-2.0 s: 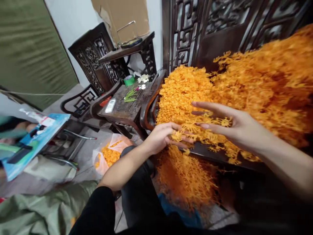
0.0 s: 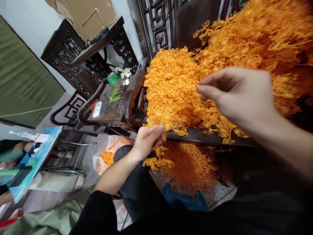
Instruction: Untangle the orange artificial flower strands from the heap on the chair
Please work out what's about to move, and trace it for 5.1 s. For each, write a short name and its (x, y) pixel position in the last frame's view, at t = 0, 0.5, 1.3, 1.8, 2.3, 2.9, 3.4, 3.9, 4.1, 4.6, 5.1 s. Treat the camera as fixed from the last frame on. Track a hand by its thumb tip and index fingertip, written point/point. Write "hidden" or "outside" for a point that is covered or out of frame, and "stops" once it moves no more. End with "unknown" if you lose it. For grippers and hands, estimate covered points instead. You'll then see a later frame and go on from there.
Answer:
orange artificial flower strand: (157, 154) (163, 145) (159, 135) (161, 141) (160, 137) (173, 132) (168, 137) (163, 145) (164, 138) (165, 143) (157, 127)
left hand: (163, 125)/(164, 142) (165, 126)/(168, 140) (165, 121)/(165, 137) (170, 122)/(167, 137) (171, 116)/(165, 131) (179, 117)/(178, 121) (184, 126)/(178, 135) (179, 138)/(179, 147) (181, 136)/(182, 142) (177, 136)/(172, 140) (160, 107)/(166, 113)
right hand: (195, 90)/(196, 88) (165, 130)/(170, 129) (168, 92)/(172, 104) (162, 101)/(167, 106) (169, 98)/(177, 103) (170, 106)/(177, 114) (169, 110)/(181, 118) (193, 84)/(198, 94) (163, 123)/(160, 122) (162, 124)/(171, 128) (176, 98)/(178, 95)

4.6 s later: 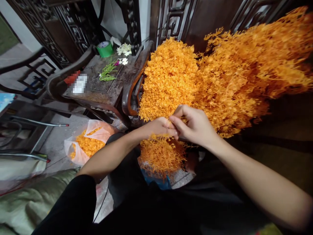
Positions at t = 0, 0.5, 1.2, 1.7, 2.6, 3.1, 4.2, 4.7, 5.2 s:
orange artificial flower strand: (165, 137) (157, 119) (167, 117) (171, 116) (171, 126) (174, 124) (180, 122) (169, 121) (159, 135)
left hand: (178, 132)/(171, 135) (166, 100)/(169, 108) (170, 97)/(166, 102) (171, 99)/(169, 105) (186, 117)/(176, 117) (184, 107)/(175, 108) (184, 107)/(180, 105) (179, 108)/(169, 115) (176, 114)/(166, 119)
right hand: (167, 118)/(174, 123) (186, 94)/(187, 92) (177, 100)/(174, 111) (192, 94)/(191, 102) unknown

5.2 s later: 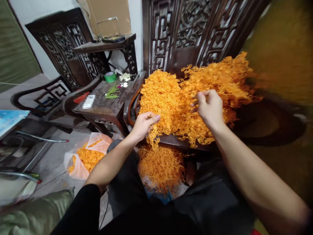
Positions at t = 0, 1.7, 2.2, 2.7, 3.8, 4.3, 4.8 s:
orange artificial flower strand: (154, 134) outside (204, 221) (173, 189) (174, 160) (172, 161) (138, 147)
left hand: (164, 116)/(158, 122) outside (212, 225)/(206, 209) (184, 174)/(176, 172) (180, 166)/(175, 151) (173, 158)/(172, 164) (152, 144)/(150, 153)

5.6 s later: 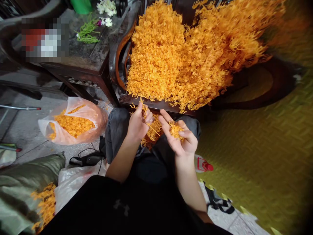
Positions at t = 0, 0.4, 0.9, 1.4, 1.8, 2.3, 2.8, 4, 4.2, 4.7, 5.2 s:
orange artificial flower strand: (148, 119) (147, 116) (131, 120) (130, 118) (146, 119) (160, 123) (159, 123) (160, 113) (165, 109) (142, 112) (121, 73)
left hand: (140, 98)/(147, 109) (139, 99)/(145, 109) (121, 100)/(126, 107) (121, 101)/(126, 106) (135, 102)/(142, 105) (161, 117)/(160, 117) (166, 126)/(163, 125) (168, 109)/(163, 109) (180, 110)/(171, 108) (187, 86)/(167, 88) (158, 34)/(131, 49)
right hand: (177, 133)/(179, 124) (176, 132)/(175, 114) (158, 19)/(158, 36) outside (151, 132)/(152, 121) (163, 133)/(167, 120) (165, 128)/(165, 125) (174, 126)/(181, 105) (180, 118)/(178, 101) (178, 88)/(179, 92) (194, 76)/(179, 79)

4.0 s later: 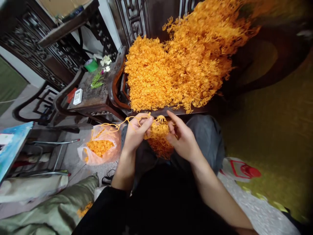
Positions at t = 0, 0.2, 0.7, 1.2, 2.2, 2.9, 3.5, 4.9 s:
orange artificial flower strand: (149, 123) (149, 119) (119, 127) (96, 110) (119, 99) (139, 103) (126, 100) hidden
left hand: (153, 118)/(153, 118) (158, 117)/(156, 116) (138, 103)/(132, 106) (106, 87)/(102, 95) (136, 93)/(136, 93) (126, 88)/(127, 90) (133, 94)/(132, 95) unknown
right hand: (164, 131)/(166, 111) (163, 123)/(161, 109) (145, 102)/(147, 105) (155, 90)/(153, 93) (138, 91)/(137, 90) (148, 86)/(147, 87) (139, 95)/(138, 92) (132, 112)/(133, 114)

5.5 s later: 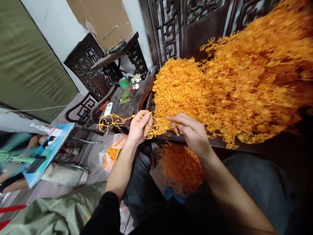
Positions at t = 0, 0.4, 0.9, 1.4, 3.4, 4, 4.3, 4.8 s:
orange artificial flower strand: (144, 123) (142, 124) (146, 132) (150, 125) (153, 118) (134, 110) (155, 118) (135, 111)
left hand: (149, 111)/(149, 113) (155, 119)/(153, 113) (169, 143)/(167, 126) (159, 119)/(154, 108) (161, 113)/(154, 108) (140, 99)/(134, 101) (166, 108)/(157, 105) (144, 96)/(139, 100)
right hand: (178, 123)/(168, 119) (166, 124)/(167, 126) (188, 109)/(190, 113) (164, 130)/(162, 120) (169, 120)/(168, 115) (164, 127)/(160, 128) (165, 119)/(164, 118) (156, 134)/(153, 133)

